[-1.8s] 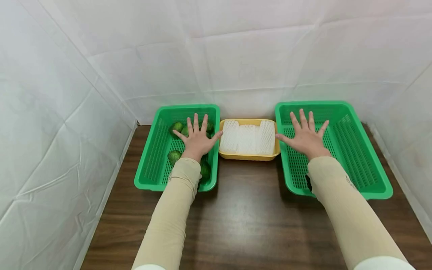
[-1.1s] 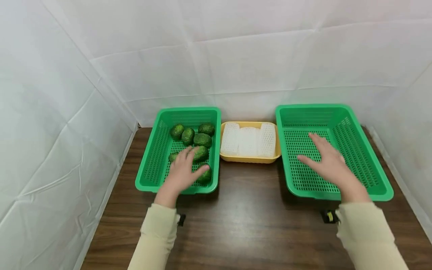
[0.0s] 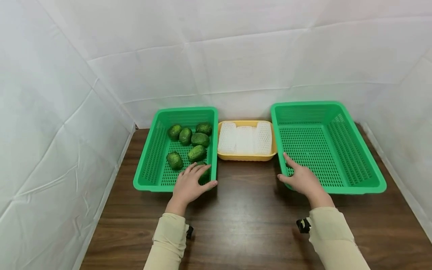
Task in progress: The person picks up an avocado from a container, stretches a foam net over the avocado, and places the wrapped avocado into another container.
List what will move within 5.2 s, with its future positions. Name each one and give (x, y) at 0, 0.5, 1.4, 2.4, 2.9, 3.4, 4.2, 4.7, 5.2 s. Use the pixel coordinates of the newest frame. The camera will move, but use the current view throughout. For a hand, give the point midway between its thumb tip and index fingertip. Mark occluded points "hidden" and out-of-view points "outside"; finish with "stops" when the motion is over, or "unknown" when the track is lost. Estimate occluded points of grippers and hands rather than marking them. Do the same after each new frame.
green avocado: (203, 175) (203, 175) (201, 173) (199, 177) (197, 170) (198, 155) (221, 149) (233, 152) (241, 158)
left hand: (216, 172) (202, 154) (202, 164) (205, 169) (206, 165) (205, 152) (224, 148) (237, 151) (243, 156)

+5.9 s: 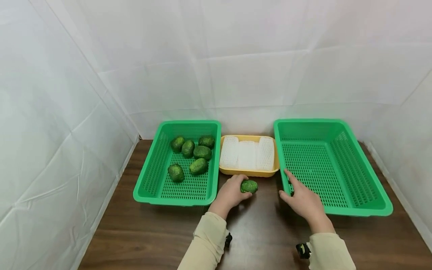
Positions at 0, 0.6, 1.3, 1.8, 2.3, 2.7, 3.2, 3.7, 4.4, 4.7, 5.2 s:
white foam net: (265, 153) (265, 153) (265, 153) (265, 153) (265, 153) (265, 153) (265, 153) (266, 149) (263, 149) (257, 148) (244, 142)
left hand: (251, 184) (250, 186) (251, 186) (251, 188) (251, 189) (251, 188) (225, 173) (224, 174) (225, 174) (225, 173) (223, 168)
right hand: (282, 179) (281, 178) (280, 179) (280, 178) (280, 178) (280, 178) (274, 167) (256, 155) (260, 153) (257, 146) (254, 146)

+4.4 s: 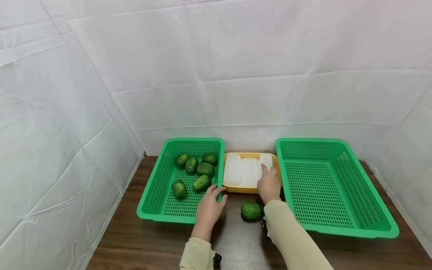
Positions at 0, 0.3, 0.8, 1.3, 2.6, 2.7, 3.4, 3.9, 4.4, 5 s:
green avocado: (252, 211) (252, 211) (252, 211) (252, 211) (252, 211) (252, 211) (249, 211) (251, 164) (243, 171) (233, 177)
white foam net: (266, 165) (260, 164) (248, 158) (221, 180) (225, 185) (220, 184) (222, 186) stops
left hand: (228, 190) (228, 189) (227, 184) (219, 181) (230, 184) (227, 183) (230, 182) stops
right hand: (263, 169) (260, 162) (257, 162) (233, 180) (242, 182) (245, 186) (246, 207) (253, 164) (244, 164) (235, 175)

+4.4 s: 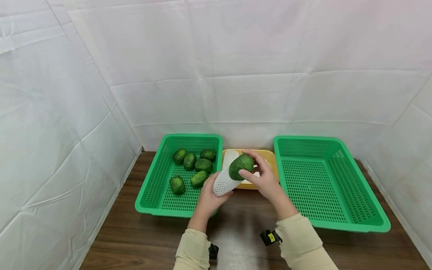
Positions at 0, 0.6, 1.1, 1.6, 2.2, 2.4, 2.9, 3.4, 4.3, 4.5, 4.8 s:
green avocado: (241, 167) (231, 172) (225, 175) (220, 177) (219, 180) (218, 181) (218, 183) (214, 181) (220, 185) (226, 190) (227, 196)
white foam net: (225, 181) (223, 183) (219, 182) (218, 181) (218, 183) (218, 183) (218, 185) (214, 184) (222, 189) (227, 192) (227, 198)
left hand: (230, 179) (230, 179) (227, 180) (226, 177) (225, 177) (225, 177) (225, 178) (209, 171) (211, 176) (215, 177) (219, 177)
right hand: (242, 160) (233, 171) (226, 174) (226, 172) (226, 175) (225, 176) (225, 176) (225, 175) (224, 176) (228, 175) (228, 178)

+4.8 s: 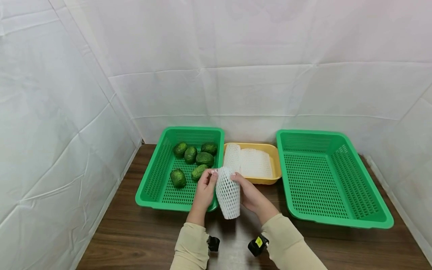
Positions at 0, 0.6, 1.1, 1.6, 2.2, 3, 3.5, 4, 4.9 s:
green avocado: (228, 191) (229, 188) (269, 144) (299, 152) (292, 160) stops
white foam net: (228, 193) (229, 189) (269, 144) (299, 151) (292, 161) stops
left hand: (220, 172) (219, 171) (225, 173) (226, 174) (225, 174) (225, 174) (226, 174) (219, 167) (182, 172)
right hand: (230, 173) (231, 174) (270, 140) (299, 149) (295, 158) (299, 148) (284, 177) stops

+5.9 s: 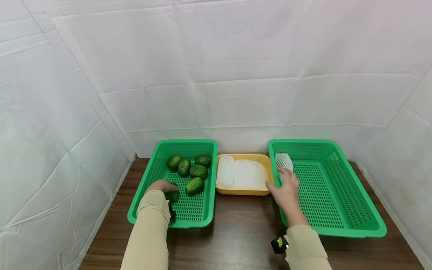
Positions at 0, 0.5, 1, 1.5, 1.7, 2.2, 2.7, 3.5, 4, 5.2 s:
green avocado: (173, 194) (171, 194) (172, 192) (172, 192) (171, 194) (172, 190) (171, 179) (183, 173) (204, 170) (239, 191)
white foam net: (248, 175) (247, 172) (247, 166) (246, 170) stops
left hand: (175, 185) (174, 185) (175, 172) (177, 180) (176, 184) (179, 184) (179, 171) (190, 166) (210, 165) (244, 188)

